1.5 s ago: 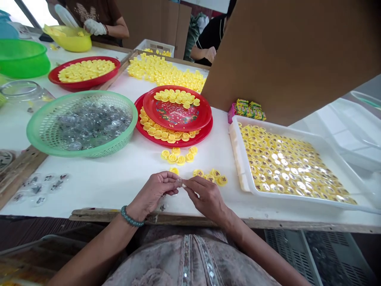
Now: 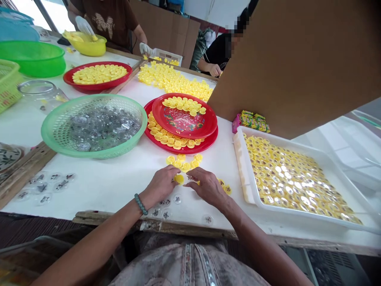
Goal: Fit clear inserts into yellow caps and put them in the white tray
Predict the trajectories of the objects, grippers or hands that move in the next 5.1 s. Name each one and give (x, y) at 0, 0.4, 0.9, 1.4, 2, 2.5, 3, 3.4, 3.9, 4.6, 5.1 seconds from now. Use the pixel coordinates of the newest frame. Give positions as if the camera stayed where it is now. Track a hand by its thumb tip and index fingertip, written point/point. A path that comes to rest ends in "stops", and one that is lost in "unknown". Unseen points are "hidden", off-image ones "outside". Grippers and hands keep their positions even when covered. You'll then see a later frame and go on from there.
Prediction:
yellow cap: (179, 180) (183, 182) (184, 183) (184, 182) (201, 175) stops
clear printed insert: (186, 180) (184, 181) (184, 182) (184, 181) (201, 174) stops
yellow cap: (178, 164) (178, 164) (178, 164) (178, 164) (178, 164) (178, 164) (177, 178) (180, 178) stops
clear printed insert: (208, 219) (208, 219) (208, 219) (208, 219) (208, 219) (208, 219) (208, 219) (188, 208) (191, 203) (187, 194) (181, 183)
left hand: (178, 180)/(183, 175) (179, 181)/(182, 181) (178, 178)/(185, 179) (187, 182)/(183, 179) (181, 200)/(179, 204) (177, 169)/(180, 161) (179, 183)/(180, 176) (182, 182)/(182, 176) (177, 178)/(179, 174) (189, 195)/(188, 194) (181, 182)/(180, 181)
right hand: (188, 182)/(186, 175) (184, 184)/(183, 180) (185, 186)/(184, 182) (184, 188)/(186, 186) (207, 209)/(209, 210) (189, 193)/(188, 192) (192, 199)/(188, 196) (188, 210)/(187, 208) (191, 203)/(192, 204) (191, 191)/(188, 193) (181, 186)/(181, 180)

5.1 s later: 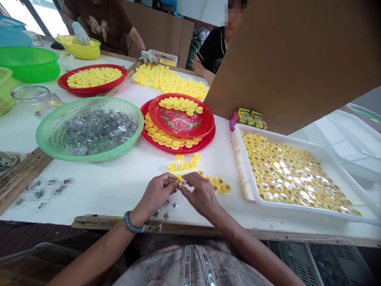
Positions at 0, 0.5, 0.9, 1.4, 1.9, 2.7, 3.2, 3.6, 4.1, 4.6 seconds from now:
yellow cap: (179, 179) (176, 178) (176, 179) (194, 179) (194, 179) hidden hidden hidden hidden hidden
clear printed insert: (180, 184) (176, 177) (176, 178) (194, 179) (194, 179) hidden hidden hidden hidden hidden
yellow cap: (173, 168) (173, 168) (173, 168) (173, 168) (173, 168) (173, 168) (173, 168) (173, 168) (173, 167) (183, 183)
clear printed insert: hidden (174, 205) (174, 205) (174, 205) (177, 197) (177, 173) (175, 174) (175, 184) (189, 183) (184, 181)
left hand: (179, 182)/(179, 181) (175, 177)/(178, 176) (175, 179)/(178, 177) (165, 165)/(167, 164) (169, 168)/(172, 164) (175, 174)/(175, 172) (175, 173)/(174, 169) (177, 181)/(176, 171) (175, 171)/(177, 159) (178, 182)/(185, 176)
right hand: (180, 186)/(180, 181) (178, 180)/(178, 182) (181, 180)/(179, 183) (179, 201)/(177, 197) (180, 198)/(176, 199) (180, 173)/(179, 173) (177, 177)/(177, 179) (178, 190)/(171, 180) (188, 187)/(185, 179) (188, 185)/(185, 177)

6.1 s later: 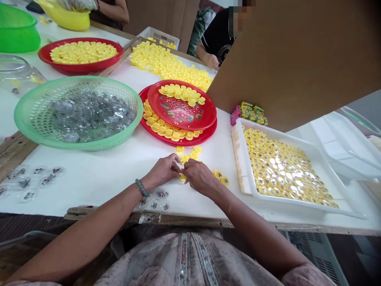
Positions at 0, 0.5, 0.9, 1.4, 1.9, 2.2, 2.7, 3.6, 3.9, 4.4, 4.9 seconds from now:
yellow cap: (183, 177) (183, 182) (194, 176) (196, 176) (196, 176) (196, 176) (196, 176) hidden hidden hidden hidden
clear printed insert: (183, 176) (183, 180) (194, 176) (195, 175) (196, 175) (197, 175) (197, 175) hidden hidden hidden hidden
yellow cap: (180, 149) (180, 149) (180, 149) (180, 149) (174, 157) (173, 160) (177, 164) (178, 166) (181, 163) hidden hidden
clear printed insert: hidden hidden hidden hidden (161, 195) (161, 195) (164, 195) (182, 190) (186, 172) (182, 166) (181, 172)
left hand: (180, 175)/(182, 164) (182, 178)/(181, 172) (184, 173)/(181, 167) (172, 158)/(177, 147) (174, 161)/(177, 154) (172, 163)/(176, 157) (176, 167)/(180, 161) (177, 169)/(178, 158) (183, 171)/(184, 171) (182, 165)/(182, 165) (183, 172)/(181, 163)
right hand: (186, 176)/(186, 179) (183, 183)/(185, 182) (192, 179)/(195, 178) (188, 152)/(186, 155) (181, 161)/(176, 160) (170, 196)/(159, 190) (170, 196)/(163, 195) (184, 190)/(185, 189) (188, 175)/(188, 172) (184, 168)/(185, 164) (184, 177)/(179, 166)

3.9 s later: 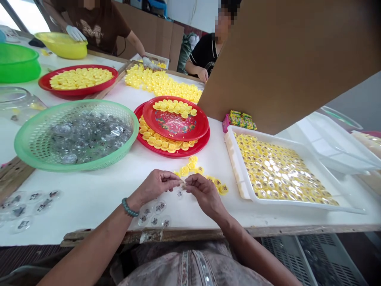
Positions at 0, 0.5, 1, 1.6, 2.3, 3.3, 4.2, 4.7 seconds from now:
yellow cap: (178, 175) hidden hidden (177, 176) (181, 187) (193, 192) stops
clear printed insert: (183, 184) (180, 177) (179, 184) (178, 205) (181, 185) (193, 191) stops
yellow cap: (185, 170) (185, 170) (185, 170) (185, 170) (185, 170) (185, 170) (176, 175) (176, 177)
left hand: (181, 182)/(181, 183) (180, 176)/(179, 176) (181, 183)/(179, 174) (171, 180)/(181, 169) (182, 189)/(182, 179) (184, 185)/(183, 178) (177, 178)/(180, 172) (172, 180)/(178, 171)
right hand: (185, 186)/(186, 183) (182, 179)/(182, 175) (182, 188)/(176, 177) (176, 209)/(177, 201) (185, 189)/(179, 185) (192, 193)/(193, 192) (174, 214)/(170, 217) (178, 209)/(172, 209)

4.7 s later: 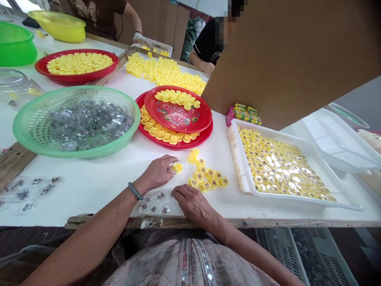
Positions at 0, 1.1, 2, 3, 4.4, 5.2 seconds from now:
clear printed insert: (174, 193) (181, 176) (177, 179) (184, 175) (182, 166) (180, 159)
left hand: (174, 170)/(180, 162) (180, 172)/(178, 175) (174, 163)/(174, 162) (179, 179)/(185, 171) (184, 169)/(181, 168) (181, 157)/(181, 157)
right hand: (179, 199)/(173, 198) (184, 177)/(178, 171) (182, 189)/(177, 190) (187, 179)/(188, 174) (186, 167)/(181, 165) (181, 163)/(178, 155)

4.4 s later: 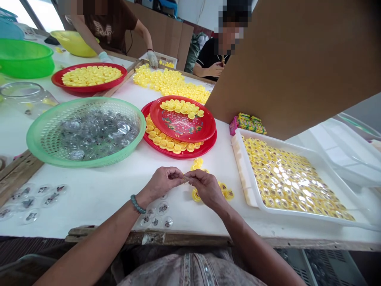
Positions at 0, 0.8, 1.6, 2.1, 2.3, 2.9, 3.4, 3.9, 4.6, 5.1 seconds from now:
yellow cap: (181, 180) (181, 180) (181, 179) (188, 190) (192, 193) (192, 193) hidden hidden hidden hidden
clear printed insert: (185, 177) (183, 170) (180, 175) (187, 186) (192, 192) (192, 192) hidden hidden hidden hidden
yellow cap: (197, 168) (197, 168) (197, 168) (197, 168) (197, 168) (178, 174) (186, 184) (178, 182) (174, 190) (174, 190)
clear printed insert: hidden hidden hidden hidden hidden (165, 198) hidden hidden (188, 182) (184, 183)
left hand: (187, 181)/(184, 179) (184, 168)/(184, 168) (179, 176)/(179, 170) (188, 188)/(185, 180) (192, 191)/(188, 183) (174, 172)/(177, 165) (184, 185)/(191, 177) (176, 184)/(185, 180) (185, 184)/(189, 183) (185, 185)/(183, 183)
right hand: (190, 178)/(184, 176) (184, 175)/(181, 166) (185, 180)/(181, 180) (189, 191)/(189, 192) (198, 181)/(195, 179) (187, 174)/(178, 167) (192, 196)/(190, 193) (173, 212)/(160, 206) (189, 187)/(190, 183) (187, 181)/(186, 181)

